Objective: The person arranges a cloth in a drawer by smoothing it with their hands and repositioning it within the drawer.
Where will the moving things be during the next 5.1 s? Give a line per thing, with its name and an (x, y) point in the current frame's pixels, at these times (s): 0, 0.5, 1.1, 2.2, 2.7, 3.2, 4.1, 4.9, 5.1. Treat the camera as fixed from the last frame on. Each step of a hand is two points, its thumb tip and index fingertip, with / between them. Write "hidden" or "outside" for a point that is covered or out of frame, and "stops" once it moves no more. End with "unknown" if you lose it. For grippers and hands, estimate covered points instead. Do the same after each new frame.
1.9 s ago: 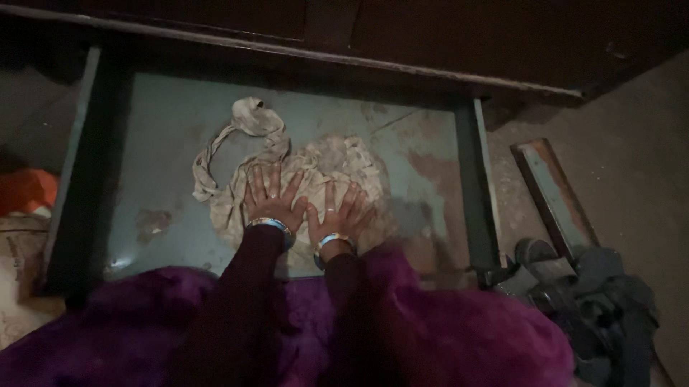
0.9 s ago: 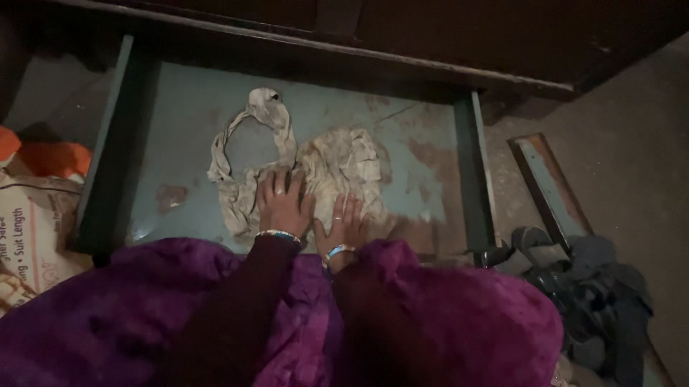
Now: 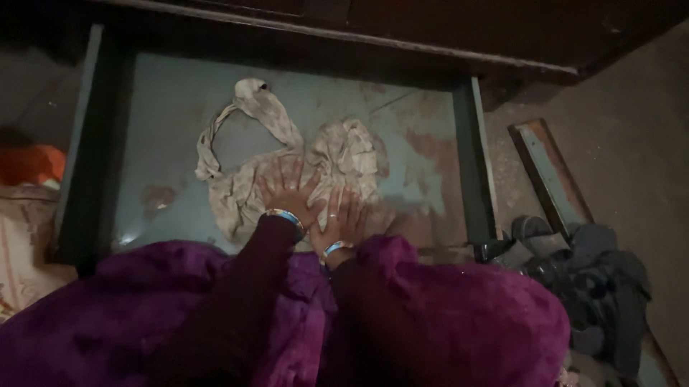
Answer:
dirty beige cloth: (295, 175) (297, 190) (300, 195) (306, 195) stops
left hand: (325, 203)/(318, 170) (319, 221)/(308, 195) (272, 206)/(271, 191) (339, 245)/(342, 239) (346, 248)/(357, 241) (344, 251)/(342, 241) (360, 270)/(365, 249) (334, 256)/(335, 247) (332, 258)/(336, 250)
right hand: (312, 221)/(338, 188) (317, 225)/(336, 191) (314, 227)/(333, 197) (412, 210)/(370, 199) (412, 211)/(370, 202) (408, 210)/(367, 201) (402, 209)/(363, 202) (404, 209)/(363, 202) (391, 212)/(358, 207)

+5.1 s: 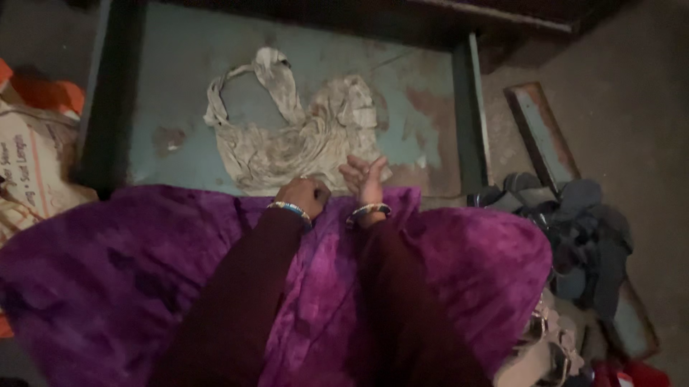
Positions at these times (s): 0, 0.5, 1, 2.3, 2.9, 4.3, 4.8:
dirty beige cloth: (298, 138) (298, 130) (300, 128) (304, 75) (319, 26) (294, 106) (296, 110)
left hand: (323, 198)/(327, 192) (301, 179)/(302, 170) (309, 179)/(299, 164) (327, 107)/(320, 84) (331, 60)/(331, 41) (308, 151)/(296, 128) (295, 143)/(280, 117)
right hand: (381, 158)/(349, 157) (330, 176)/(337, 160) (335, 170)/(340, 165) (328, 111)/(351, 90) (334, 70)/(357, 49) (311, 153)/(337, 128) (306, 151)/(322, 126)

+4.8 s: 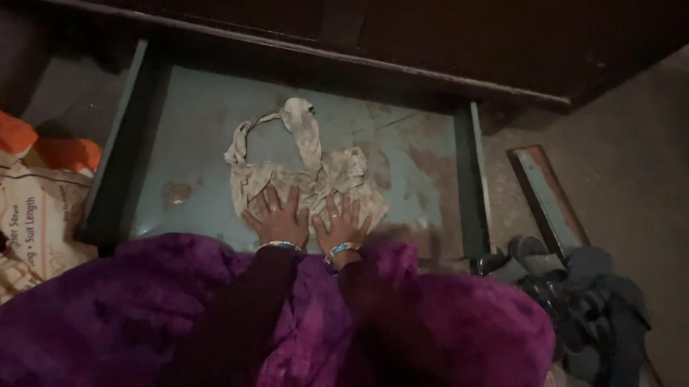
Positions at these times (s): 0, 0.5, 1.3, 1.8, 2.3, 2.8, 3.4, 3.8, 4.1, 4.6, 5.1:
dirty beige cloth: (307, 185) (309, 161) (323, 123) (331, 106) (330, 105) (325, 112) (311, 160) (306, 188) stops
left hand: (304, 210)/(291, 186) (312, 185)/(307, 157) (327, 141)/(326, 114) (334, 115)/(333, 91) (335, 112)/(331, 90) (330, 134)/(327, 110) (315, 191)/(312, 164) (310, 222)/(306, 193) (311, 231)/(308, 201) (311, 230)/(309, 199) (312, 223)/(311, 194)
right hand: (315, 218)/(331, 194) (317, 195)/(333, 177) (329, 150)/(343, 135) (337, 125)/(349, 111) (336, 128)/(351, 109) (333, 150)/(349, 128) (318, 205)/(337, 179) (313, 232)/(332, 203) (316, 240)/(335, 211) (315, 238)/(333, 209) (316, 233)/(332, 206)

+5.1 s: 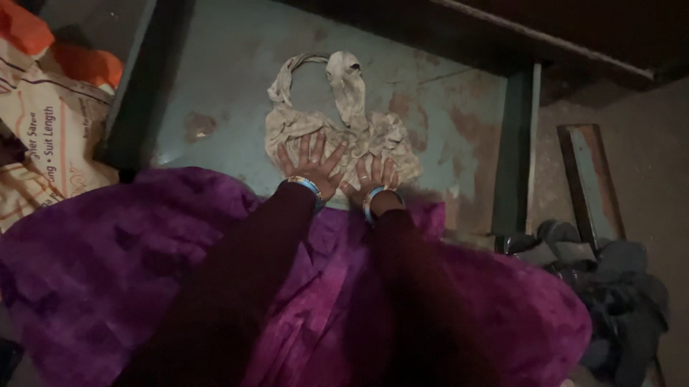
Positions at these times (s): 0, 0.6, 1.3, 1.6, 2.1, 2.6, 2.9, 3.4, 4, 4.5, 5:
dirty beige cloth: (339, 140) (345, 115) (339, 115) (331, 138) (308, 146) (229, 122) (223, 120) (238, 128) (286, 164) (325, 163) (348, 151)
left hand: (341, 174)/(343, 143) (349, 148)/(350, 119) (338, 142)/(337, 117) (328, 166)/(316, 133) (296, 149)/(271, 123) (209, 116)/(175, 97) (208, 113)/(164, 94) (255, 148)/(213, 117) (312, 215)/(297, 171) (344, 211)/(344, 175) (373, 198)/(376, 167)
right hand: (342, 185)/(360, 159) (347, 160)/(367, 138) (342, 158)/(366, 133) (334, 179)/(363, 149) (301, 177)/(336, 147) (236, 164)/(268, 119) (229, 170)/(256, 117) (260, 192)/(281, 147) (336, 202)/(361, 179) (363, 197)/(383, 188) (387, 182)/(407, 172)

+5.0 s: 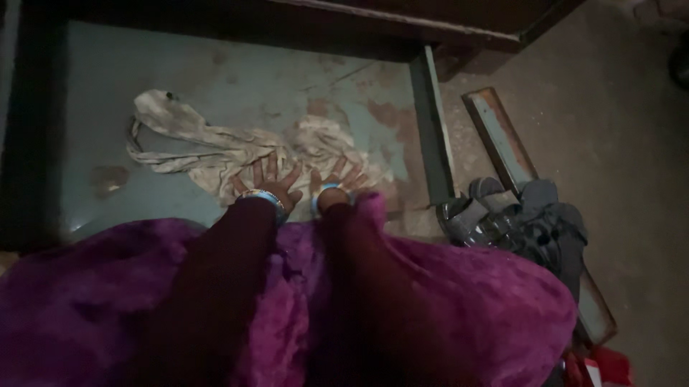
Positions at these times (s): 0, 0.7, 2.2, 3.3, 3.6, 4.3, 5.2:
dirty beige cloth: (269, 156) (285, 154) (344, 148) (343, 129) (343, 120) (345, 110) (353, 75)
left hand: (303, 194)/(299, 165) (313, 195)/(306, 160) (383, 177)/(374, 170) (383, 163)/(383, 146) (378, 152)/(384, 139) (379, 138)/(387, 126) (378, 101)/(383, 83)
right hand: (316, 176)/(333, 162) (328, 173)/(363, 160) (376, 185)/(386, 191) (360, 170)/(393, 152) (355, 167)/(391, 147) (355, 156)/(384, 135) (360, 119)/(395, 89)

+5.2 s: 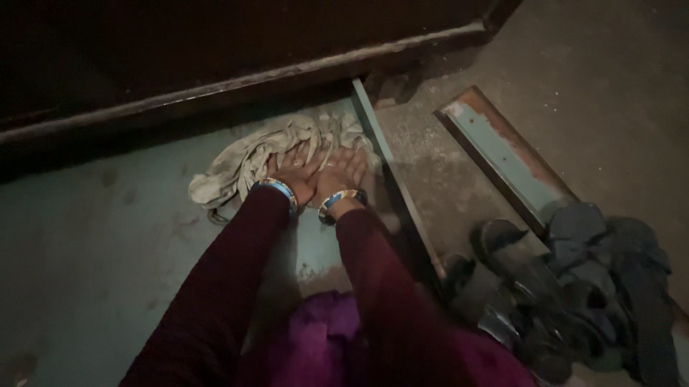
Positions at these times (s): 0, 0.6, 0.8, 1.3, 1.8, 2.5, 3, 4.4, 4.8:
dirty beige cloth: (283, 153) (279, 138) (278, 138) (276, 166) (259, 235) (208, 299) (157, 337) (123, 369) (100, 382)
left hand: (323, 174)/(324, 147) (317, 145)/(316, 119) (314, 146)/(311, 122) (305, 201)/(303, 172) (293, 292)/(284, 258) (182, 380)/(163, 344) outside/(129, 354) outside/(119, 378) outside/(81, 361)
right hand: (313, 198)/(343, 147) (305, 166)/(335, 117) (308, 161)/(332, 117) (306, 198)/(323, 161) (323, 274)/(333, 237) (253, 296)/(277, 267) (187, 372)/(206, 315) outside outside/(135, 380)

